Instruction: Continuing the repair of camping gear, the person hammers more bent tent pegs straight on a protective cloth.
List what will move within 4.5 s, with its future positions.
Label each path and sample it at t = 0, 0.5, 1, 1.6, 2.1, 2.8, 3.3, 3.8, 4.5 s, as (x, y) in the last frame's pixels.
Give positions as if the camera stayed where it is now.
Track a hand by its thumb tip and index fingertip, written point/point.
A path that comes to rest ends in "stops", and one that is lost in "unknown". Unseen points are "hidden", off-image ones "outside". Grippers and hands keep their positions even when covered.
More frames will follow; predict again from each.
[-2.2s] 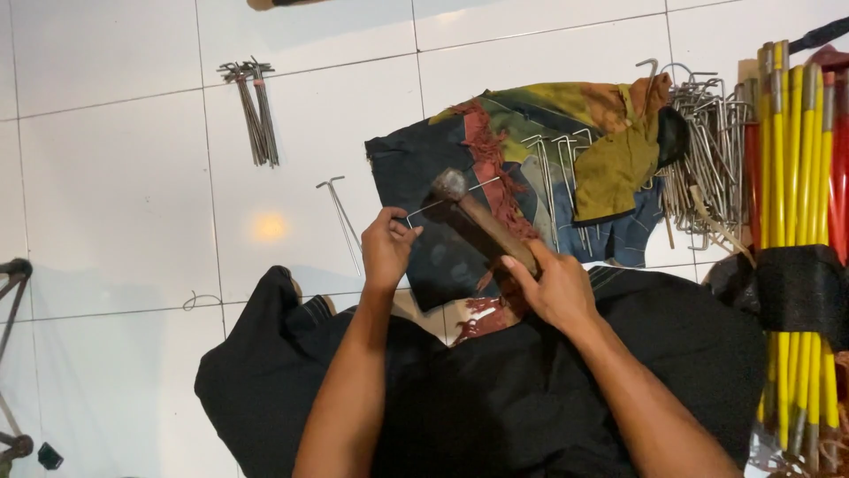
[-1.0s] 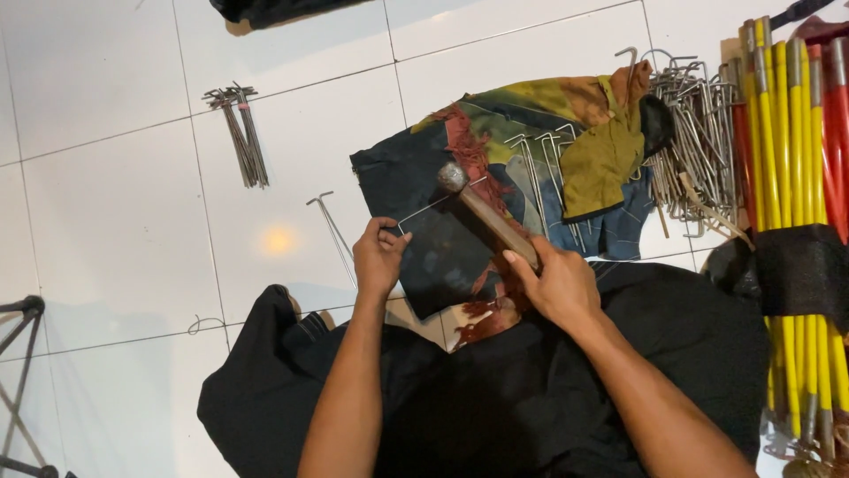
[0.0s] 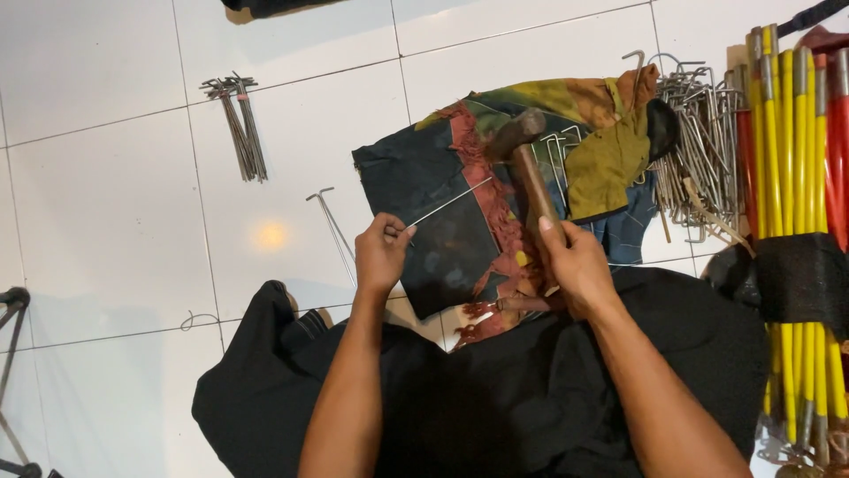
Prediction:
wooden-handled hammer: (535, 190) (554, 191) (553, 190) (545, 188) (521, 202) (510, 208) (511, 209) (525, 213) (515, 210)
hooked metal tent peg: (448, 203) (444, 196) (435, 194) (411, 192) (413, 171) (435, 181) stops
left hand: (411, 228)/(403, 228) (395, 209)/(404, 206) (397, 208)/(394, 200) (386, 187)/(391, 184) (422, 188)/(423, 191) (414, 203)/(422, 199) stops
right hand: (544, 222)/(541, 237) (557, 206)/(541, 233) (555, 207)/(540, 234) (539, 223)/(543, 233) (525, 241)/(540, 243) (536, 280)/(551, 271) (527, 280)/(547, 277) (539, 289)/(557, 279) (532, 283)/(550, 282)

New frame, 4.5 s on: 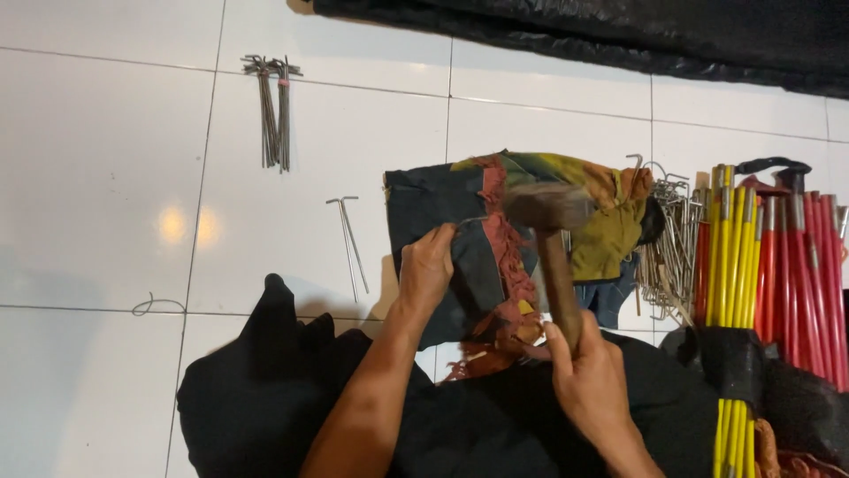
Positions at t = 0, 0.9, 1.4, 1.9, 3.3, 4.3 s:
wooden-handled hammer: (556, 260) (585, 244) (585, 242) (596, 265) (596, 265) (585, 246)
hooked metal tent peg: (468, 222) (475, 212) (463, 227) (499, 244) (481, 250) (366, 242)
left hand: (443, 237)/(455, 234) (471, 238)/(461, 235) (463, 233)/(463, 234) (507, 265)/(503, 266) (480, 239)/(473, 241) (353, 242)/(329, 242)
right hand: (552, 329)/(564, 331) (585, 285)/(610, 281) (580, 266)/(591, 269) (506, 291)/(494, 288) (497, 301)/(484, 297) (610, 258)/(606, 258)

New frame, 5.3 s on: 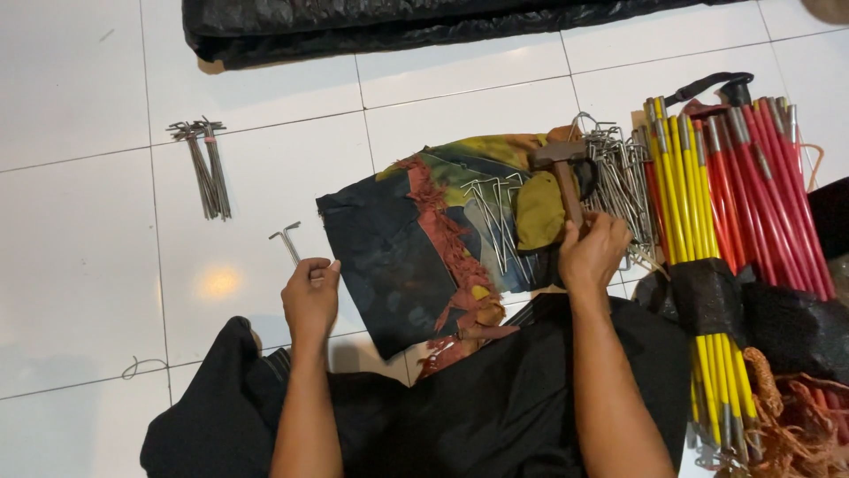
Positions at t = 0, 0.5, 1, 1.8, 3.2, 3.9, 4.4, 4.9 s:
wooden-handled hammer: (569, 197) (594, 234) stops
hooked metal tent peg: hidden (494, 236) (426, 269) (395, 260) (467, 342) (436, 340) (454, 338) (473, 347)
olive-yellow rag: (539, 210) (539, 210) (539, 210) (621, 177) (462, 296) (455, 305) (467, 308) (476, 300)
left hand: (332, 264)/(326, 265) (370, 267)/(367, 266) (422, 279)/(427, 282) (392, 278)/(396, 291) (443, 370)/(446, 369) (431, 349)/(431, 347) (456, 346)/(459, 351) (472, 369)/(478, 391)
right hand: (568, 226)/(588, 221) (507, 252)/(508, 252) (439, 309)/(441, 307) (691, 186)/(660, 167) (493, 250)/(466, 275) (451, 276)/(445, 296) (466, 275)/(449, 290) (489, 265)/(474, 285)

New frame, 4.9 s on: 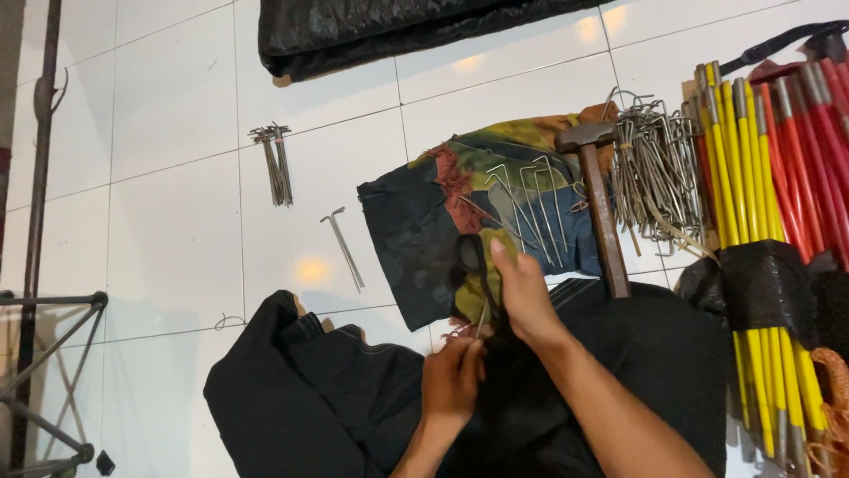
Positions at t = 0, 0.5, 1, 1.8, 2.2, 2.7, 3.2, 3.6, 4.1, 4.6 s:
wooden-handled hammer: (601, 208) (601, 208) (601, 208) (601, 208) (601, 208) (601, 208) (603, 194) (607, 170) (653, 155) (588, 174)
hooked metal tent peg: (480, 323) (396, 304) (431, 233) (437, 217) (441, 213) (414, 194) (429, 224) (433, 224) (437, 227) (441, 230)
olive-yellow rag: (480, 276) (453, 281) (462, 260) (474, 240) (496, 243) (557, 161) (537, 176) stops
left hand: (476, 342)/(482, 364) (399, 289)/(408, 289) (414, 211)/(428, 225) (417, 198)/(422, 216) (398, 192)/(392, 180) (375, 198)/(384, 204) (394, 230)/(394, 222) (398, 233)/(392, 231) (402, 250)/(397, 244) (409, 253)/(400, 242)
right hand: (496, 244)/(483, 264) (454, 295)/(442, 280) (456, 253)/(459, 254) (467, 236)/(470, 252) (494, 237)/(502, 258) (613, 160)/(629, 148) (582, 223)/(616, 215) (600, 191)/(617, 190) (633, 178)/(644, 209) (551, 204)/(559, 214)

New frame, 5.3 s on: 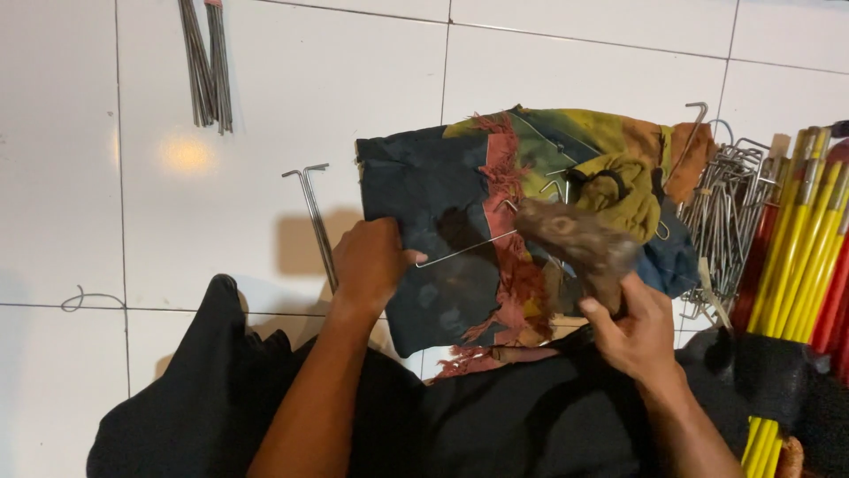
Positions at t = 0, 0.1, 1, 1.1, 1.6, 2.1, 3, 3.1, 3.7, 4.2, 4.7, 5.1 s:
wooden-handled hammer: (594, 266) (564, 274) (504, 297) (503, 291) (544, 272) (551, 262) (561, 247) (563, 245) (556, 255) (548, 266) (512, 281) (534, 274)
left hand: (419, 257)/(396, 256) (419, 257)/(395, 258) (417, 254)/(395, 252) (419, 255)/(394, 252) (419, 251)/(396, 252) (424, 257)/(401, 254) (418, 274)/(405, 270) (423, 289)/(407, 277) (421, 271)/(409, 267) (411, 249)/(387, 252) stops
right hand: (583, 298)/(601, 298) (570, 302)/(586, 283) (520, 318)/(540, 302) (508, 314)/(537, 304) (544, 299)/(568, 293) (555, 291)/(580, 288) (564, 275)/(582, 275) (564, 276)/(581, 273) (560, 283)/(576, 280) (548, 288)/(568, 281) (521, 306)/(540, 288) (534, 300)/(556, 291)

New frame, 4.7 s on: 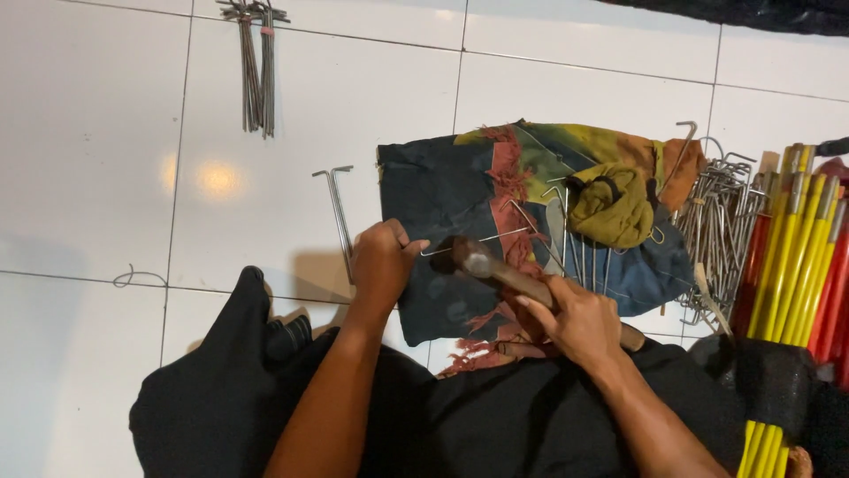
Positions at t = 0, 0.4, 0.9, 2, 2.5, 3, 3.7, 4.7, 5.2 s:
wooden-handled hammer: (517, 281) (538, 274) (523, 280) (576, 226) (557, 250) (528, 277) (566, 225) stops
hooked metal tent peg: (482, 240) (458, 245) (481, 239) (476, 241) (463, 241) (458, 243) (474, 243) (435, 187) (334, 165)
left hand: (425, 248)/(405, 249) (426, 245)/(405, 246) (427, 247)/(407, 250) (433, 276)/(422, 266) (414, 249)/(403, 258) (419, 250)/(402, 258) (429, 266)/(419, 262) (456, 205)/(447, 205) (342, 158)/(350, 188)
right hand: (525, 304)/(544, 288) (537, 298)/(558, 291) (529, 303)/(553, 295) (578, 253)/(588, 274) (560, 272)/(573, 273) (531, 300)/(555, 286) (568, 249)/(575, 265) (572, 249)/(577, 277) (575, 247)/(578, 278)

